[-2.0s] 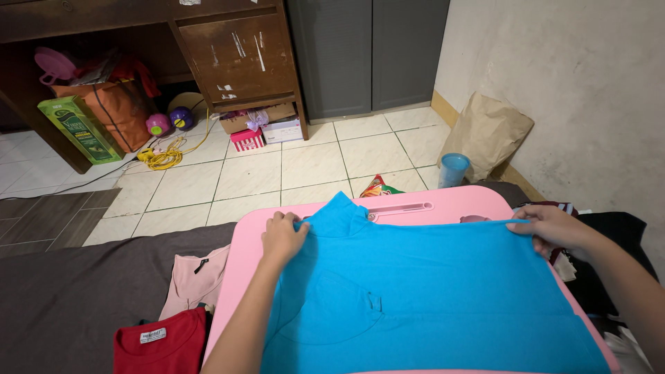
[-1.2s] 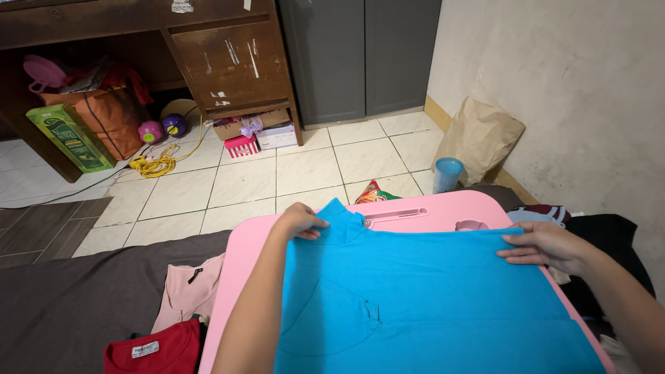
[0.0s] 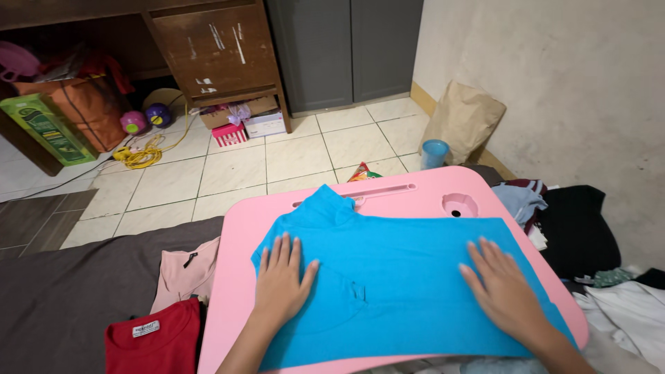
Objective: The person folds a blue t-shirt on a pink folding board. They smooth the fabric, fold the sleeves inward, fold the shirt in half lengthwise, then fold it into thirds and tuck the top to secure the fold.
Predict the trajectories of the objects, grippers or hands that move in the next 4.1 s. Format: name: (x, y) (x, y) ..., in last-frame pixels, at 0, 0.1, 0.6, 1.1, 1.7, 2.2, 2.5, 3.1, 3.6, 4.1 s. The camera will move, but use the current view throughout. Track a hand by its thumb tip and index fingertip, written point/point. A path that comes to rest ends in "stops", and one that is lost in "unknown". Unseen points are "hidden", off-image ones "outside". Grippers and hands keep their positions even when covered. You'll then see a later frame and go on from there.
left hand: (315, 265)/(295, 238) (328, 250)/(309, 228) (324, 241)/(284, 215) (385, 238)/(380, 220) (393, 251)/(388, 224) (302, 250)/(296, 222) (299, 246)/(283, 223) (304, 247)/(285, 224) (302, 248)/(284, 226) (410, 243)/(399, 219)
right hand: (463, 273)/(470, 243) (440, 260)/(442, 235) (422, 246)/(425, 217) (419, 243)/(423, 218) (470, 237)/(484, 212) (469, 238)/(484, 212) (402, 240)/(409, 216) (396, 246)/(393, 219) (474, 242)/(478, 215) (415, 249)/(420, 223)

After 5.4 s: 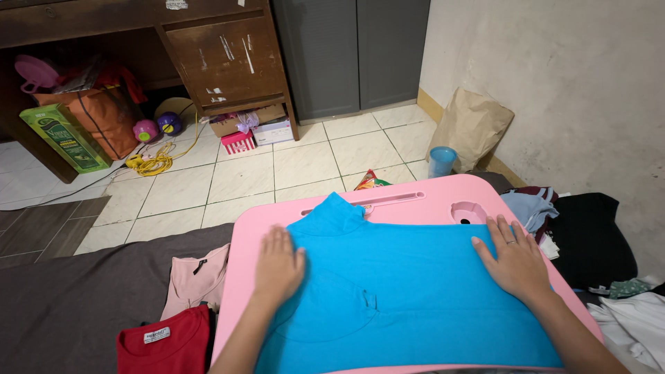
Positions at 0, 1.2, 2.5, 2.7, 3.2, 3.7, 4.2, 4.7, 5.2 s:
left hand: (305, 250)/(286, 229) (313, 218)/(306, 211) (280, 253)/(281, 236) (272, 255)/(273, 238) (268, 243)/(264, 231) (320, 237)/(320, 229) (403, 270)/(395, 248) (406, 280)/(409, 254) (415, 276)/(413, 272)
right hand: (477, 244)/(492, 217) (501, 231)/(506, 232) (517, 249)/(509, 241) (518, 248)/(511, 241) (526, 249)/(521, 241) (522, 254)/(523, 237) (526, 254)/(526, 238) (526, 253)/(524, 240) (463, 292)/(460, 279)

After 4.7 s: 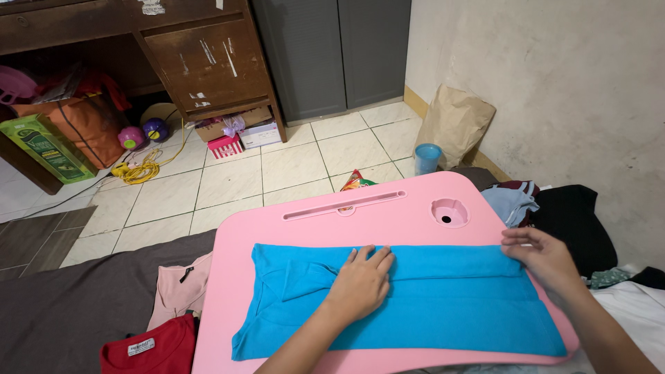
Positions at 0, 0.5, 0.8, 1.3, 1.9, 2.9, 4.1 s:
left hand: (387, 281)/(390, 255) (397, 277)/(395, 273) (399, 251)/(397, 246) (399, 247)/(396, 243) (399, 248)/(396, 243) (398, 268)/(394, 247) (403, 272)/(393, 246)
right hand: (506, 249)/(504, 235) (443, 291)/(440, 278) (370, 299)/(363, 276) (368, 277)/(376, 258) (378, 281)/(386, 258) (488, 269)/(503, 250) (419, 264)/(420, 243)

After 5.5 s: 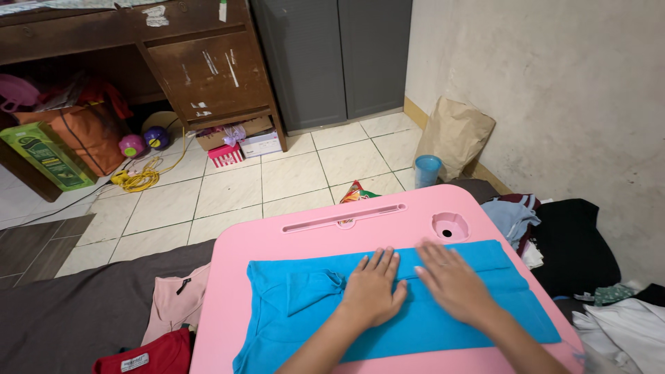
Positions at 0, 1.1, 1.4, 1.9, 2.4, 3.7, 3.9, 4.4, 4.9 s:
left hand: (403, 283)/(393, 254) (279, 281)/(274, 254) (278, 283)/(271, 254) (274, 281)/(268, 253) (293, 283)/(275, 263) (315, 269)/(303, 250) (368, 279)/(361, 255) (363, 281)/(357, 256) (409, 271)/(394, 249)
right hand: (420, 273)/(422, 245) (389, 264)/(404, 239) (274, 284)/(276, 258) (325, 324)/(320, 315) (293, 285)/(283, 263) (373, 275)/(385, 249) (372, 277)/(371, 252) (446, 270)/(459, 243) (473, 249)/(471, 242)

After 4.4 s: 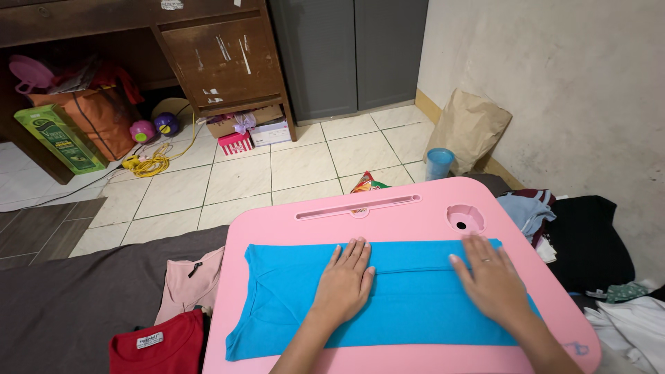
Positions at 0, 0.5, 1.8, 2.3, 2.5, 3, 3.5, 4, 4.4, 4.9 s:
left hand: (371, 269)/(366, 244) (418, 260)/(403, 239) (470, 275)/(463, 244) (456, 277)/(451, 247) (425, 275)/(418, 247) (305, 259)/(298, 237) (342, 262)/(340, 251) (359, 276)/(362, 268) (358, 269)/(357, 269) (364, 279)/(356, 273)
right hand: (455, 261)/(469, 235) (483, 241)/(482, 235) (479, 260)/(487, 236) (461, 261)/(467, 238) (460, 261)/(467, 237) (460, 261)/(468, 238) (422, 267)/(421, 252) (378, 271)/(377, 265) (398, 270)/(398, 266) (497, 264)/(492, 252)

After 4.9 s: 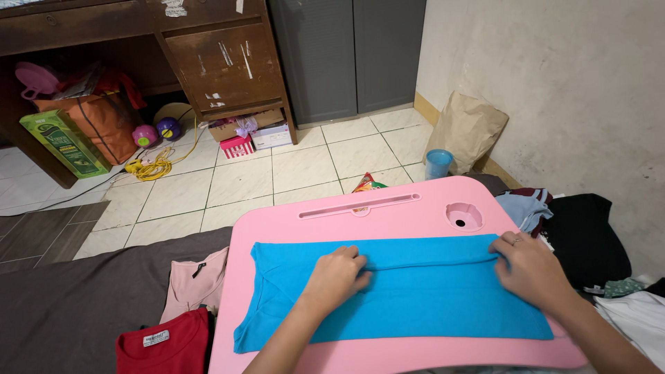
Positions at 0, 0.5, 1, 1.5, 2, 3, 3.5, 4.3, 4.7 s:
left hand: (367, 276)/(358, 270) (331, 269)/(331, 250) (325, 291)/(318, 262) (330, 299)/(317, 264) (336, 292)/(326, 287) (328, 288)/(324, 286) (312, 313)/(306, 307) (275, 268)/(271, 246) (297, 264)/(281, 244)
right hand: (497, 260)/(492, 248) (399, 269)/(398, 248) (346, 278)/(336, 265) (361, 277)/(353, 273) (347, 274)/(346, 269) (347, 269)/(345, 262) (350, 279)/(339, 263) (298, 340)/(289, 302) (306, 302)/(308, 265)

